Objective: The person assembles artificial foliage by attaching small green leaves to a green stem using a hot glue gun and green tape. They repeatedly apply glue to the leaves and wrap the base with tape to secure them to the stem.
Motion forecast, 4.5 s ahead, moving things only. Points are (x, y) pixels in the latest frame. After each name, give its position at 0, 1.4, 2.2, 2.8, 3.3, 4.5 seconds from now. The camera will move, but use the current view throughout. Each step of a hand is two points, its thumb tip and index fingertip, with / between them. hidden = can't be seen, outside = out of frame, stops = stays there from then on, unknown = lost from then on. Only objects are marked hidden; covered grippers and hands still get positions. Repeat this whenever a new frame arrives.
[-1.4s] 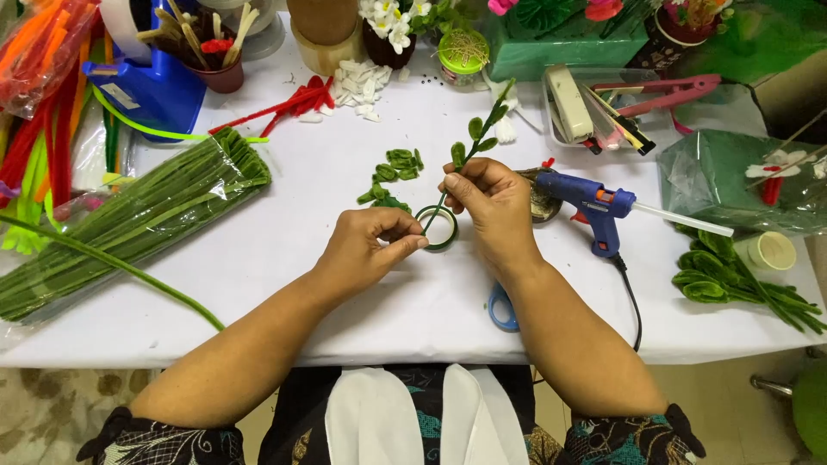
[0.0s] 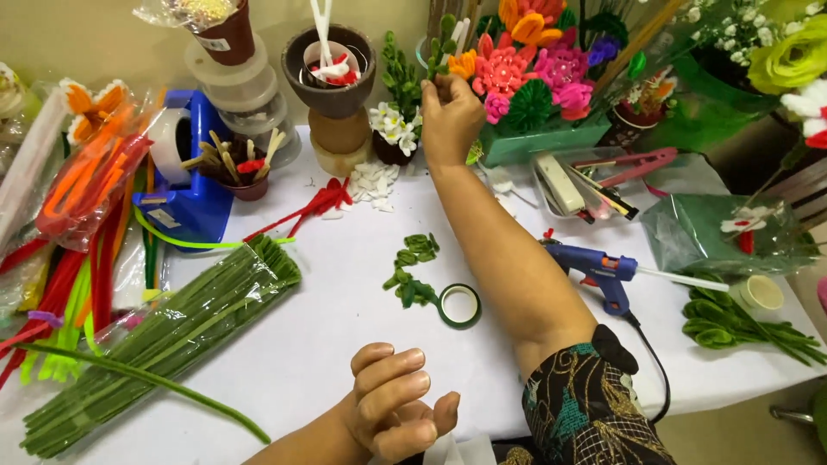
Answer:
leafy green sprig: (439, 54) (429, 88) hidden hidden hidden hidden
green floral tape roll: (459, 305) (459, 305) (450, 299) (469, 225) (459, 228) (472, 234)
left hand: (450, 400)/(427, 423) (390, 310)/(340, 288) (387, 261)/(388, 248) (450, 297)/(424, 234) (446, 277)/(434, 253) (286, 291)/(235, 248)
right hand: (428, 81)/(431, 84) (442, 99)/(443, 94) (441, 318)/(446, 284) (460, 237)/(470, 206) (451, 237)/(459, 215) (291, 261)/(289, 264)

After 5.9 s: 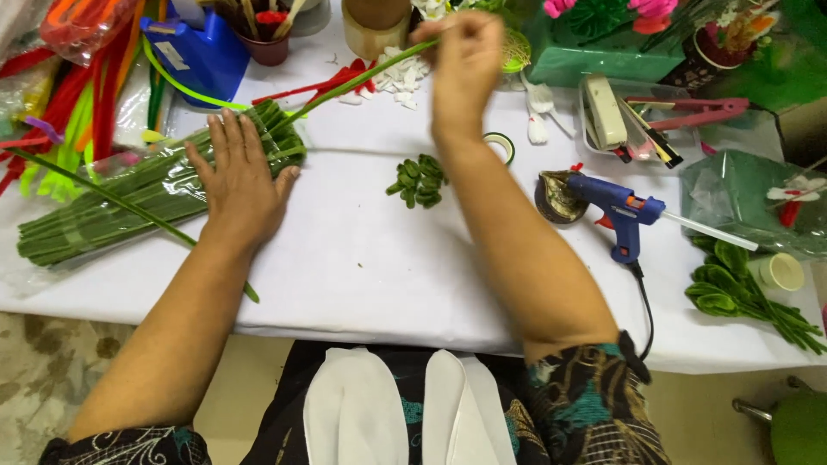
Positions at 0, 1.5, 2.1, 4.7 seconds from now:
olive green pipe cleaner: (355, 81) (593, 100) (501, 112) (218, 157)
left hand: (295, 164)/(244, 117) (556, 118)/(552, 117) (452, 132)/(455, 116) (190, 153)/(163, 139)
right hand: (447, 19)/(452, 20) (602, 79)/(588, 88) (648, 72)/(635, 69) (582, 125)/(582, 111)

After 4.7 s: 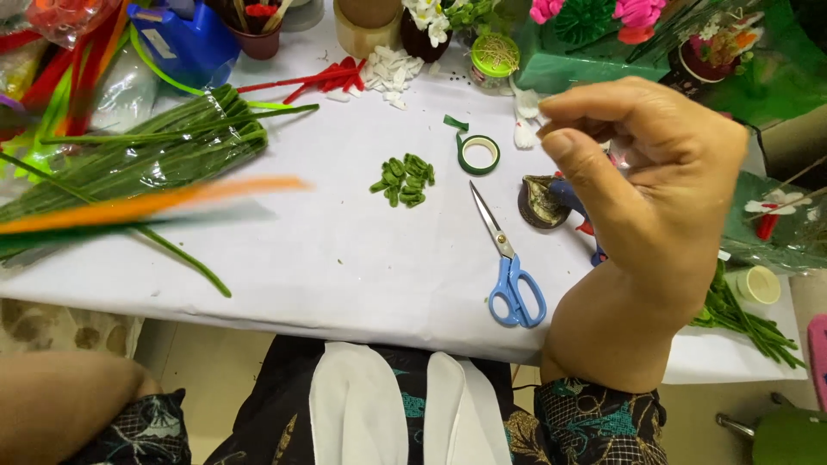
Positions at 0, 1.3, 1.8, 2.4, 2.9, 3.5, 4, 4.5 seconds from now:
pile of small green leaves: (403, 180) (403, 180) (403, 180) (403, 180) (440, 193) (430, 198) stops
plastic pack of olive green pipe cleaners: (129, 165) (129, 165) (129, 165) (129, 165) (129, 165) (127, 178) (142, 153) (142, 153)
orange pipe cleaner: (149, 203) (252, 145) hidden hidden hidden hidden hidden hidden
dark green pipe cleaner: (90, 232) (418, 169) (535, 161) (614, 155) (474, 200) (353, 167) (423, 192) (450, 195)
dark green pipe cleaner: (78, 238) (410, 169) (537, 175) (586, 166) (464, 210) (420, 103) stops
left hand: (147, 130)/(120, 115) (59, 34)/(68, 9) unknown
right hand: (547, 121)/(548, 109) (431, 175)/(433, 159) (497, 130)/(506, 121) (699, 92)/(703, 50) (533, 72)/(549, 59) (412, 127)/(404, 131) (476, 67)/(472, 65) (445, 126)/(440, 131)

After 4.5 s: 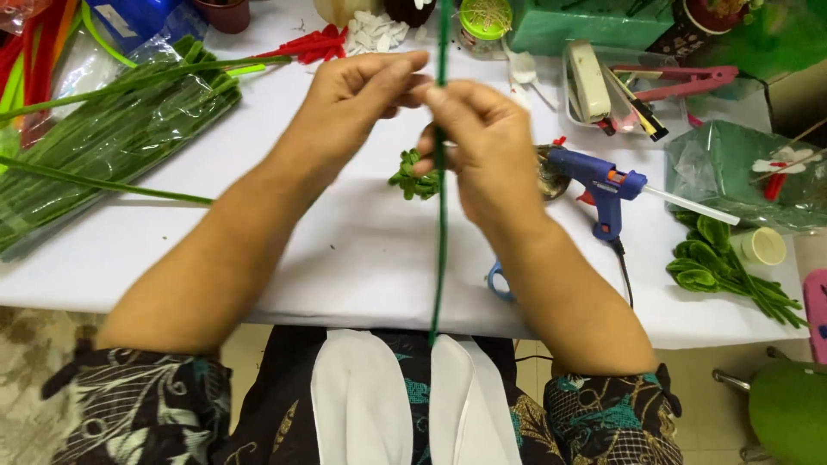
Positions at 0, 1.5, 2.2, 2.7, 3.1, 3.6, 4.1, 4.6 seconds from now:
dark green pipe cleaner: (441, 168) (381, 120) (405, 95) (417, 122) (425, 143) (307, 182) stops
blue hot glue gun: (600, 178) (600, 178) (600, 178) (600, 178) (595, 178) (604, 213) (524, 224) (526, 218)
small green leaf loop: hidden (415, 132) (433, 161) (443, 198) stops
left hand: (407, 70)/(423, 75) (402, 149)/(406, 144) (403, 117)/(408, 116) (413, 134)/(415, 132) (422, 150)/(423, 142) (423, 146)/(422, 146) (428, 149)/(428, 151) (429, 150)/(429, 151)
right hand: (430, 91)/(425, 97) (425, 134)/(419, 128) (446, 158)/(438, 155) (717, 225)/(707, 212) (590, 220)/(624, 197) (576, 233)/(566, 239) (503, 236)/(504, 232) (504, 230)/(500, 241)

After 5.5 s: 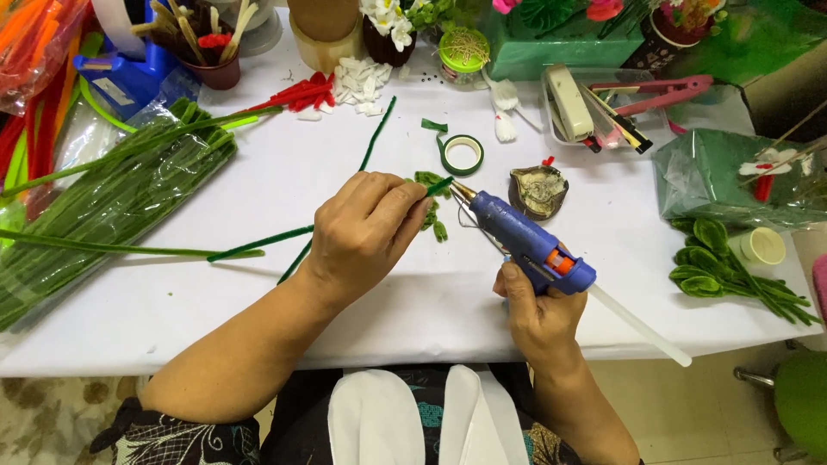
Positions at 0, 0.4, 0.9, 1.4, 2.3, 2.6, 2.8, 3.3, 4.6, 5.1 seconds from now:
dark green pipe cleaner: (309, 230) (309, 233) (310, 235) (310, 235) (300, 269) (300, 270) (300, 270) (298, 271) (306, 238) (307, 237)

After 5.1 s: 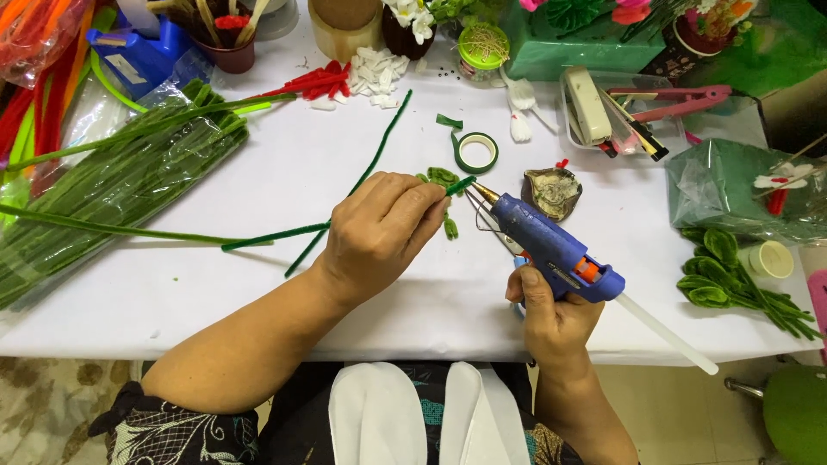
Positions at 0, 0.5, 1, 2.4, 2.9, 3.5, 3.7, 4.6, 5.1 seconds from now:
dark green pipe cleaner: (324, 226) (305, 251) (269, 254) (360, 248) (365, 250) (363, 264) (353, 277) (342, 295) (339, 297)
blue hot glue gun: (556, 248) (587, 216) (609, 206) (618, 214) stops
small green leaf loop: (451, 227) (451, 227) (451, 227) (450, 230) (445, 225) (489, 150) (482, 154) (471, 183) (464, 184)
left hand: (441, 191)/(444, 195) (431, 188)/(430, 190) (224, 161)/(246, 177) (414, 155)/(412, 157) (418, 160)/(421, 159) (428, 174)/(435, 174) (432, 185)/(440, 186) (438, 194)/(444, 199) (436, 193)/(443, 197)
right hand: (526, 266)/(513, 274) (566, 236)/(568, 247) (595, 226)/(602, 231) (447, 235)/(448, 226) (455, 239)/(456, 229) (492, 151)/(496, 132) (491, 150)/(491, 138) (480, 171)/(477, 170) (474, 176)/(471, 173)

